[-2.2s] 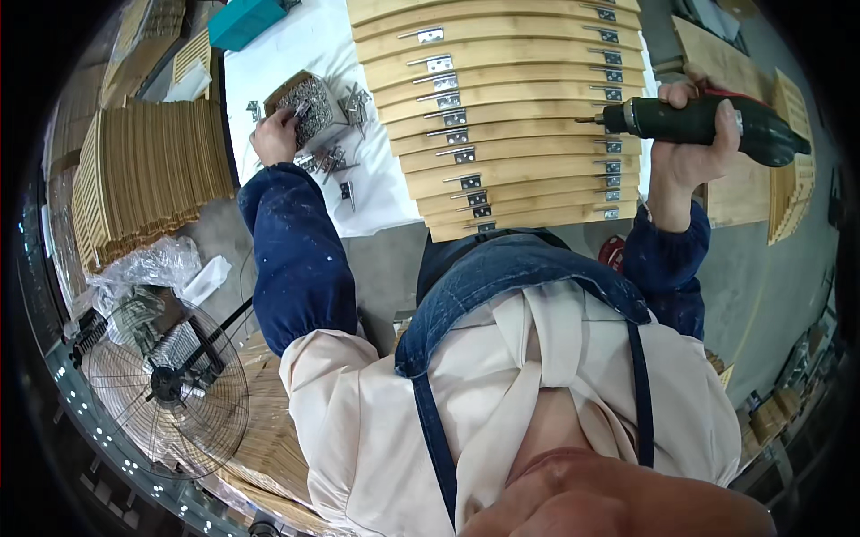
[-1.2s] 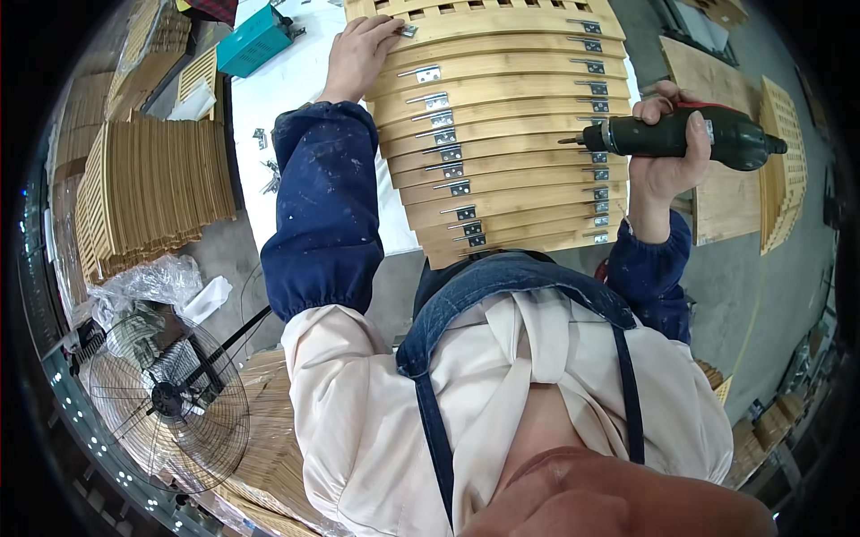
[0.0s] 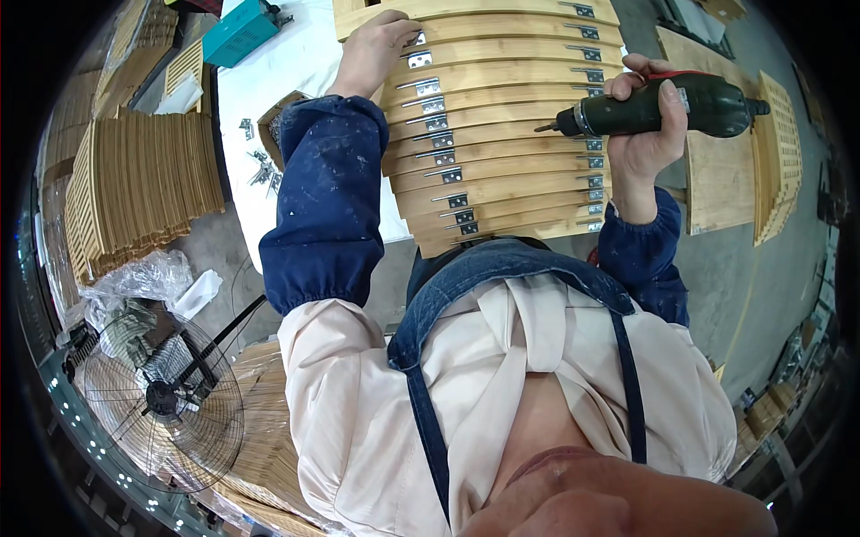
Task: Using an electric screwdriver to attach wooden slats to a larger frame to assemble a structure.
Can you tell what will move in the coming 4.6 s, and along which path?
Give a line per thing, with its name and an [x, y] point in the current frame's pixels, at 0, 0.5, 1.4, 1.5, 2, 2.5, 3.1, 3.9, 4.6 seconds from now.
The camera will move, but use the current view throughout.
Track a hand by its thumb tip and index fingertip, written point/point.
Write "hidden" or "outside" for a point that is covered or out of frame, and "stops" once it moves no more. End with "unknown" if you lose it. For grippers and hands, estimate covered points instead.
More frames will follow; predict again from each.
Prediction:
dark green electric screwdriver: [658, 107] [649, 103] [639, 95] [645, 101] [650, 109] [645, 101] [625, 88] [617, 84] [611, 71]
metal pin hinge: hidden hidden hidden [274, 199] [360, 17] [403, 6] hidden hidden hidden
left hand: [412, 34]/[416, 26] [412, 45]/[406, 29] [291, 189]/[288, 185] [278, 199]/[274, 196] [348, 21]/[348, 10] [385, 12]/[389, 9] [410, 48]/[406, 32] [299, 136]/[298, 131] [438, 110]/[448, 100]
right hand: [668, 88]/[651, 61] [656, 81]/[639, 53] [640, 73]/[625, 48] [649, 81]/[633, 53] [653, 86]/[633, 56] [646, 80]/[626, 53] [631, 72]/[609, 46] [624, 68]/[602, 40] [622, 49]/[598, 26]

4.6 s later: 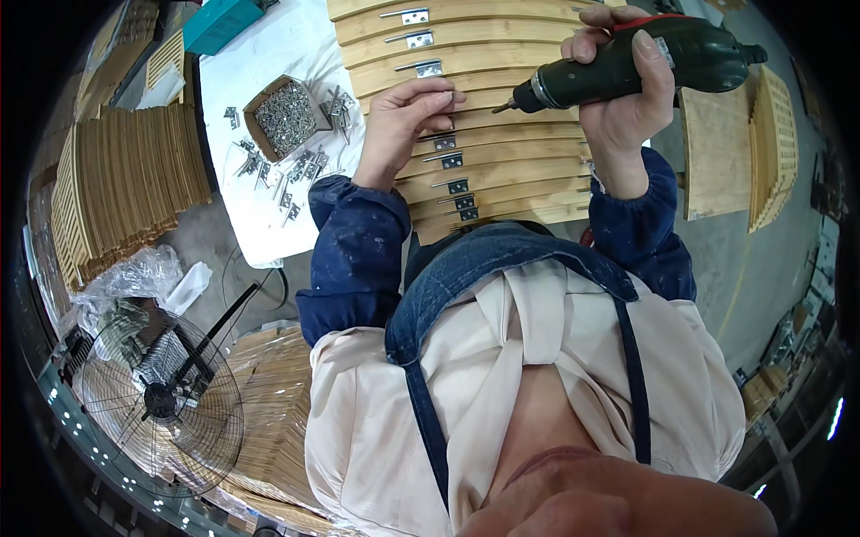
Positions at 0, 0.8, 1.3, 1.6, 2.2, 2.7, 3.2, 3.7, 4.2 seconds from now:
dark green electric screwdriver: [632, 63] [641, 49] [625, 39] outside outside outside outside outside outside
small silver screw: [453, 97] [471, 82] [493, 83] [465, 34] outside [416, 10] hidden hidden hidden
left hand: [440, 92]/[450, 82] [455, 86]/[461, 75] [476, 86]/[482, 79] [456, 39]/[462, 36] [410, 18]/[435, 2] [416, 25]/[425, 15] [415, 26]/[427, 15] [419, 29]/[417, 11] [420, 32]/[419, 13]
right hand: [647, 43]/[620, 16] [679, 27]/outside [669, 32]/outside outside outside outside outside outside outside

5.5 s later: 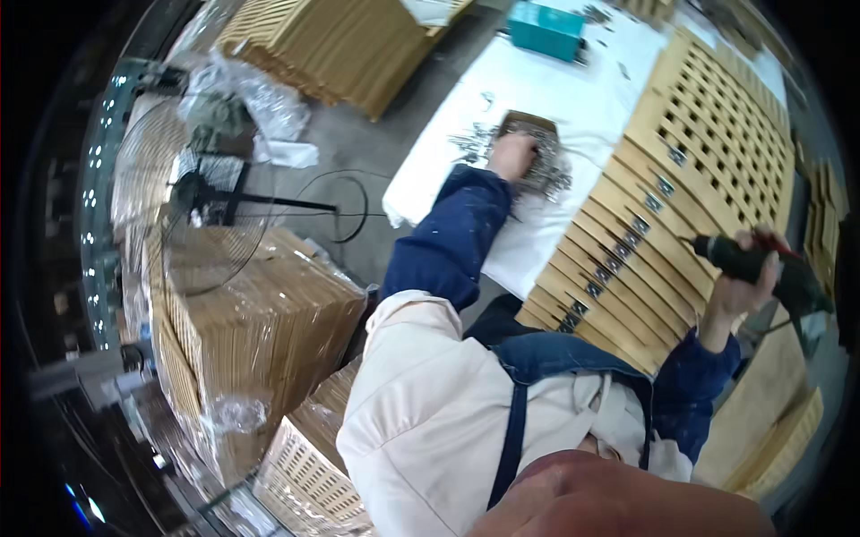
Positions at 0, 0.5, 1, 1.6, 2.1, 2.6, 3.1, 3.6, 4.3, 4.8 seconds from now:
dark green electric screwdriver: [761, 271] [751, 252] [748, 251] [744, 247] [745, 248] [756, 246] [754, 244] [754, 236] [720, 165] [696, 170]
small silver screw: hidden hidden hidden hidden hidden [655, 215] [659, 215] [661, 219] [673, 167] hidden
left hand: [533, 153]/[533, 147] [528, 130]/[526, 129] [528, 132]/[531, 129] [526, 124]/[531, 118] [542, 134]/[543, 126] [644, 214]/[650, 214] [649, 211]/[652, 209] [654, 216]/[657, 215] [659, 160]/[664, 157] [643, 173]/[651, 173]
right hand: [772, 260]/[774, 234] [764, 238]/[763, 213] [759, 238]/[759, 214] [754, 234]/[756, 212] [754, 233]/[754, 211] [780, 245]/[775, 216] [779, 247]/[774, 216] [781, 233]/[773, 196] [759, 130]/[754, 120] [716, 127]/[719, 120]

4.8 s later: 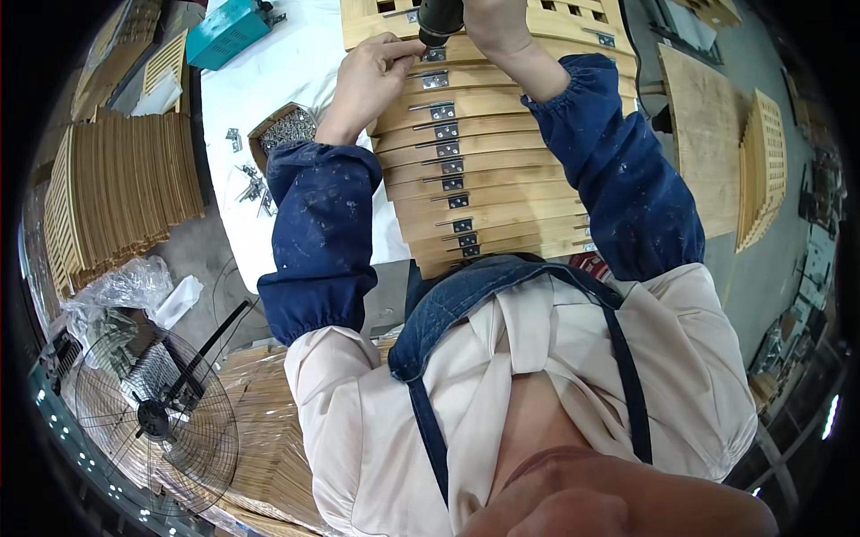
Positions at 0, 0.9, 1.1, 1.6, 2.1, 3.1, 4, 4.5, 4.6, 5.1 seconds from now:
dark green electric screwdriver: [442, 13] [441, 20] [433, 21] [427, 27] outside [599, 35] [614, 39] [618, 46] [612, 39] [614, 35]
metal pin hinge: [411, 16] [411, 16] [411, 16] [417, 15] [422, 15] [428, 25] stops
small silver screw: hidden hidden hidden hidden hidden hidden hidden hidden [377, 75] [445, 84]
left hand: [409, 59]/[420, 50] [411, 59]/[420, 53] [407, 59]/[416, 49] [400, 55]/[409, 39] [407, 38]/[412, 20] [421, 32]/[422, 13] [299, 149]/[298, 140] [311, 104]/[314, 93] [365, 91]/[368, 75] [428, 88]/[437, 74]
right hand: outside outside outside outside outside [585, 8]/outside [605, 15]/outside [616, 21]/outside [635, 10]/outside [642, 3]/outside

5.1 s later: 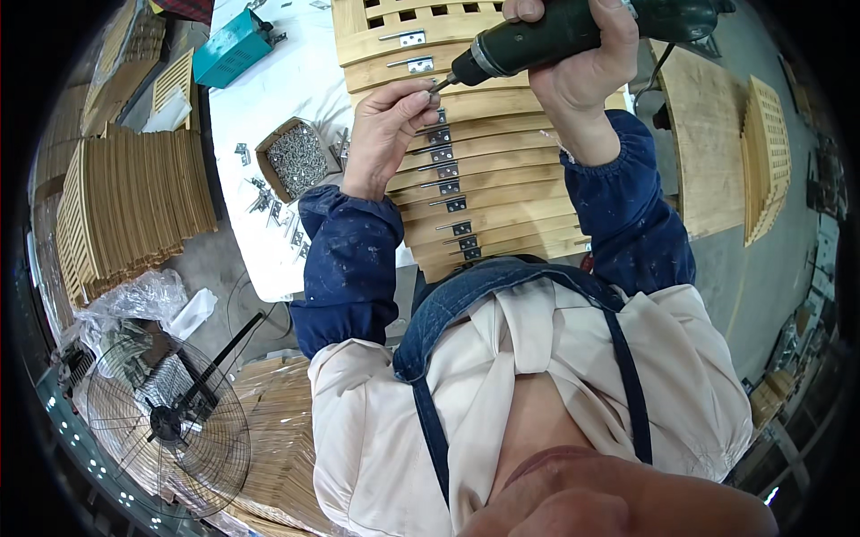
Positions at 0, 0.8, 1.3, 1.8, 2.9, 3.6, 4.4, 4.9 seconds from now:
dark green electric screwdriver: [578, 26] [443, 1] [430, 6] [428, 8] [422, 19] [412, 13] [639, 14] [576, 6]
small silver screw: [433, 91] [423, 31] [423, 34] [423, 36] hidden hidden hidden hidden
left hand: [417, 96]/[425, 83] [418, 34]/[422, 22] [416, 35]/[420, 25] [416, 36]/[421, 24] [410, 53]/[408, 36] [406, 43]/[409, 29] [307, 149]/[308, 147] [385, 104]/[390, 95]

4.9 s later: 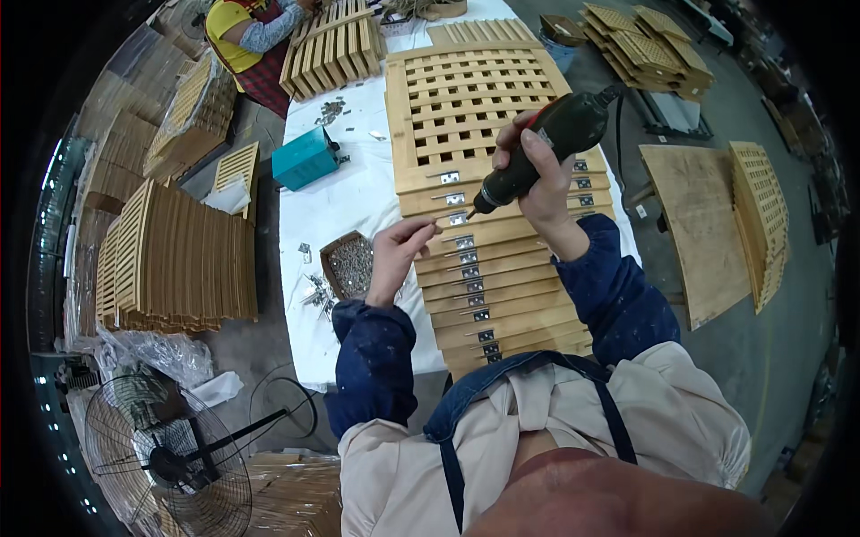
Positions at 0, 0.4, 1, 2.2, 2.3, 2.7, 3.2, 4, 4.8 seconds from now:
dark green electric screwdriver: [548, 145] [554, 148] [475, 140] [445, 149] [446, 149] [444, 150] [443, 153] [435, 163] [707, 249]
small silver screw: [439, 226] [459, 212] [446, 173] [442, 173] hidden hidden hidden hidden hidden
left hand: [427, 227]/[431, 220] [449, 213]/[460, 219] [442, 177]/[449, 171] [437, 176]/[440, 167] [437, 176]/[440, 167] [442, 178]/[442, 170] [433, 174]/[438, 164] [425, 177]/[436, 170] [454, 194]/[455, 180]
right hand: [525, 133]/[520, 118] [545, 127]/[536, 109] [484, 77]/[482, 65] [425, 103]/[429, 107] [429, 101]/[432, 103] [425, 103]/[429, 108] [424, 105]/[424, 110] [407, 131]/[414, 127] [723, 229]/[716, 213]

